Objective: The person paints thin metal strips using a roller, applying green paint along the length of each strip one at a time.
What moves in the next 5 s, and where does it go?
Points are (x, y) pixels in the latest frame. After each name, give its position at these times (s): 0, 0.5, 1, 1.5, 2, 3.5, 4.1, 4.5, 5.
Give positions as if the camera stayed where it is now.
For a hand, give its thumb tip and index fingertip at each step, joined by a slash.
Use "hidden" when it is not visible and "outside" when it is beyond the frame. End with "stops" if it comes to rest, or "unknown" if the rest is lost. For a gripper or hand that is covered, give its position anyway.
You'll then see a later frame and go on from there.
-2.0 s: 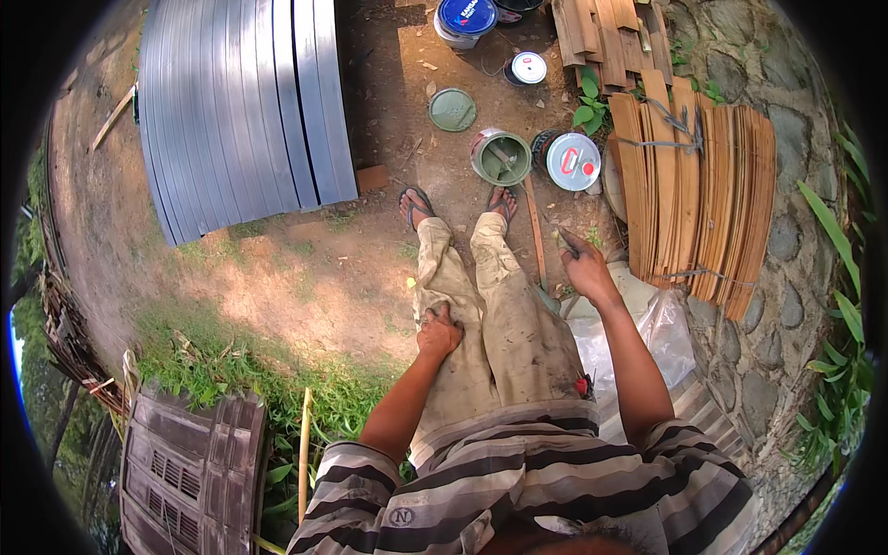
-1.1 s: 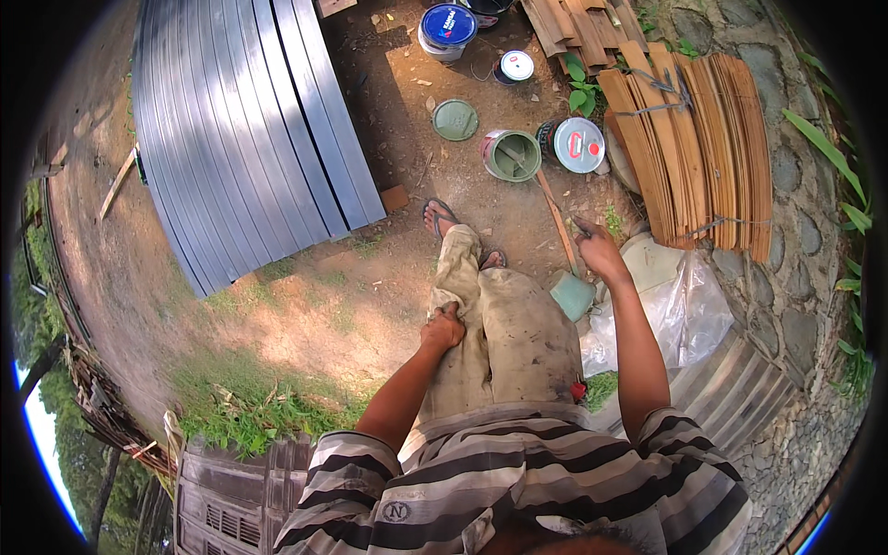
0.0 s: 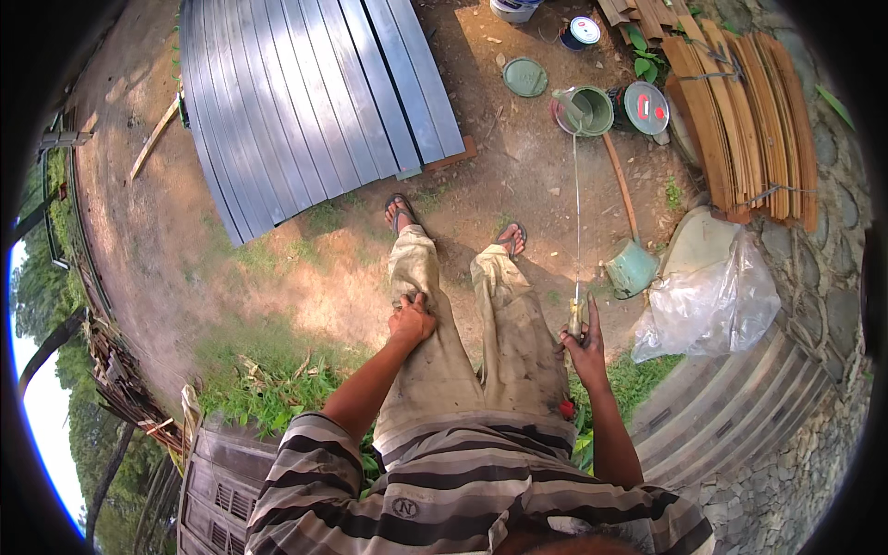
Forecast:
long-handled paint roller: (577, 215) (432, 228) (387, 168) (415, 228) (413, 191) (430, 105) (492, 199) (462, 115) (448, 196)
left hand: (433, 316)/(422, 294) (404, 313)/(399, 304) (394, 313)/(392, 304) (394, 314)/(391, 305) (392, 311)/(391, 303) (388, 291)/(384, 283) (393, 286)/(389, 274) (396, 287)/(392, 275) (366, 293)/(361, 287)
right hand: (569, 324)/(593, 293) (466, 332)/(466, 300) (411, 250)/(409, 216) (438, 326)/(438, 291) (442, 290)/(441, 255) (459, 184)/(462, 152) (527, 304)/(527, 267) (494, 201)/(495, 168) (503, 298)/(498, 263)

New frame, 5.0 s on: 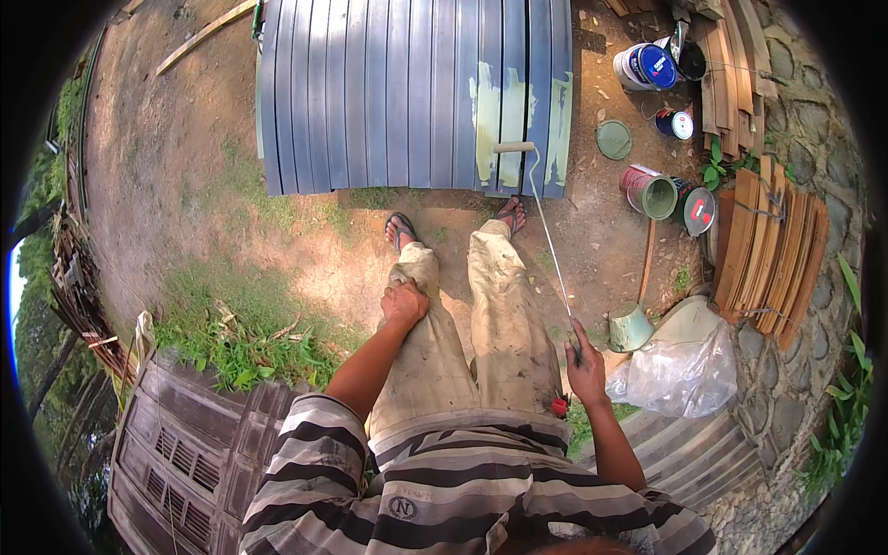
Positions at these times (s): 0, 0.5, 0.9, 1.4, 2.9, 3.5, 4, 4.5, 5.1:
long-handled paint roller: (548, 243) (429, 234) (403, 202) (488, 237) (580, 204) (579, 176) (580, 131) (576, 241) (575, 92)
left hand: (419, 296)/(410, 286) (336, 296)/(336, 292) (328, 304)/(330, 299) (343, 304)/(338, 303) (437, 338)/(428, 321) (455, 314)/(442, 303) (472, 302)/(460, 288) (464, 297)/(455, 284) (459, 301)/(448, 288)
right hand: (570, 347)/(575, 318) (448, 334)/(458, 306) (407, 334)/(429, 315) (479, 334)/(490, 344) (582, 270)/(581, 287) (584, 252)/(587, 266) (586, 203)/(589, 214) (577, 323)/(583, 330) (582, 155)/(588, 174)

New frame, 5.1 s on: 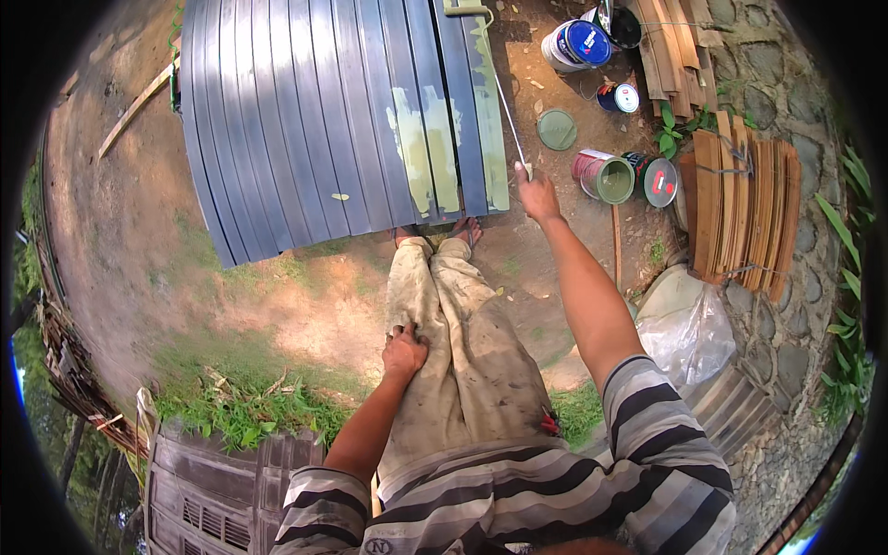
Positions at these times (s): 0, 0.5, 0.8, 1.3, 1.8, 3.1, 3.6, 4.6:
long-handled paint roller: (501, 94) (521, 232) (508, 73) (483, 89) (502, 205) (523, 194) (495, 54) (518, 233)
right hand: (519, 163)/(532, 178) (533, 312)/(542, 316) (519, 134)/(537, 150) (498, 155)/(510, 171) (517, 287)/(527, 295) (532, 286)/(541, 294) (506, 105)/(514, 133) (529, 317)/(543, 314)

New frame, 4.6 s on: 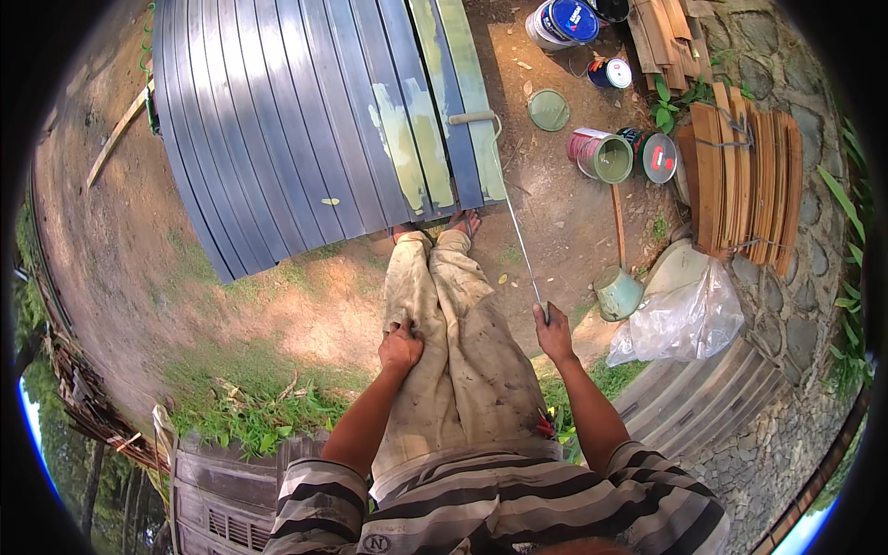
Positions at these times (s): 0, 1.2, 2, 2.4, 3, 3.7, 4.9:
long-handled paint roller: (515, 222) (531, 290) (539, 296) (533, 281) (526, 293) (514, 253) (605, 265)
left hand: (417, 333)/(410, 321) (418, 332)/(408, 321) (416, 332)/(408, 321) (415, 330)/(407, 321) (417, 331)/(408, 320) (416, 330)/(407, 320) (452, 232)/(473, 226)
right hand: (532, 307)/(546, 303) (551, 373)/(559, 376) (557, 378)/(564, 376) (555, 367)/(562, 372) (549, 374)/(557, 380) (543, 340)/(555, 340) (601, 334)/(591, 345)

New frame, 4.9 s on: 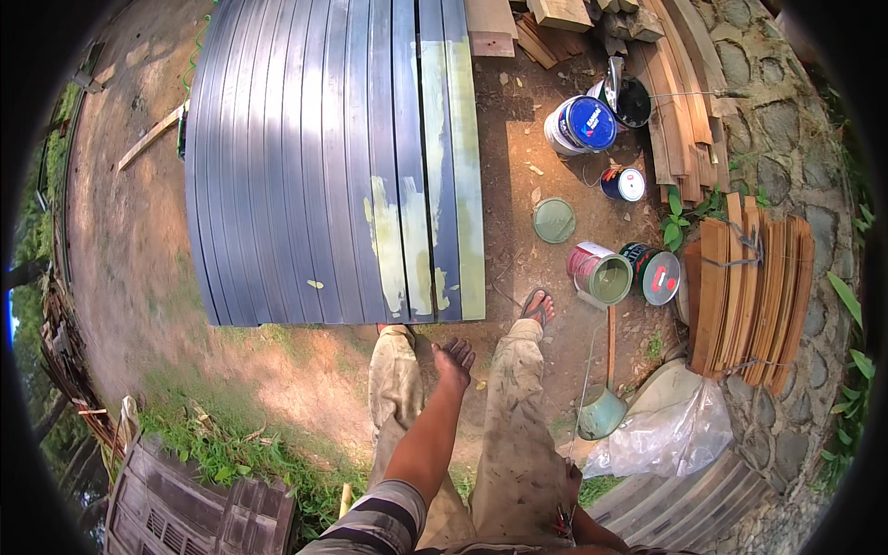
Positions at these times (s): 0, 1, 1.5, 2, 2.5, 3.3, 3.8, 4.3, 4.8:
long-handled paint roller: (584, 388) (584, 340) (583, 313) (522, 194) (525, 177) (530, 391) (528, 390) (493, 398) (491, 400)
long thin metal strip: (466, 155) (530, 140) (475, 277) stops
left hand: (431, 337)/(455, 333) (469, 328)/(492, 308) (474, 330)/(484, 333) (424, 421)/(416, 408) (400, 406)/(392, 396) (379, 421)/(373, 412) (389, 421)/(382, 412) (391, 426)/(384, 418) (385, 426)/(378, 417)
right hand: (567, 458)/(556, 467) (577, 455)/(571, 462) (596, 413)/(605, 405) (537, 280)/(542, 293) (544, 258)/(546, 278) (534, 478)/(538, 480) (537, 478)/(540, 479) (504, 480)/(516, 476) (503, 486)/(509, 487)

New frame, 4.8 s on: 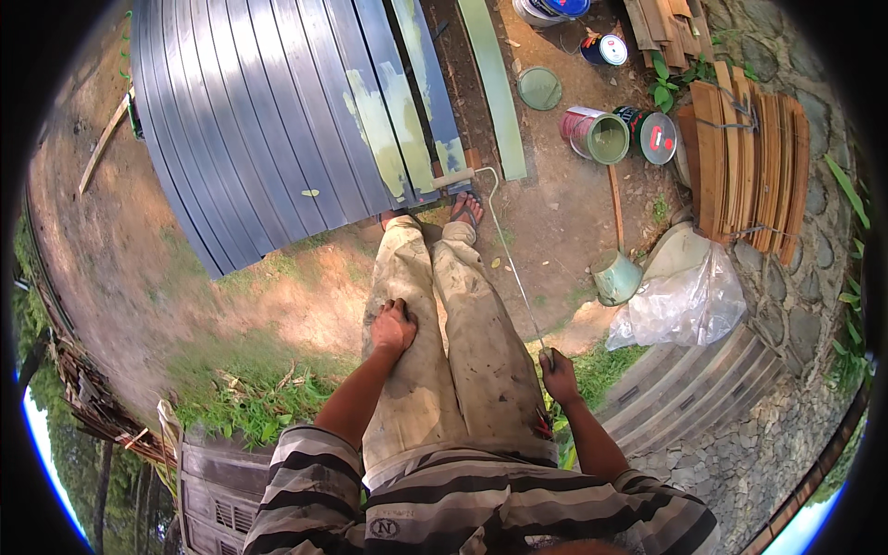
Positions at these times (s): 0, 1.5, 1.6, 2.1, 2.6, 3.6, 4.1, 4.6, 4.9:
long-handled paint roller: (513, 266) (503, 261) (507, 277) (496, 267) (533, 278) (503, 277) (500, 275) (499, 276) (492, 242)
right hand: (542, 354)/(547, 356) (530, 349)/(531, 359) (531, 358)/(533, 364) (519, 352)/(524, 358) (534, 362)/(533, 380) (520, 362)/(524, 374) (521, 361)/(523, 372) (519, 359)/(522, 370) (514, 329)/(515, 343)

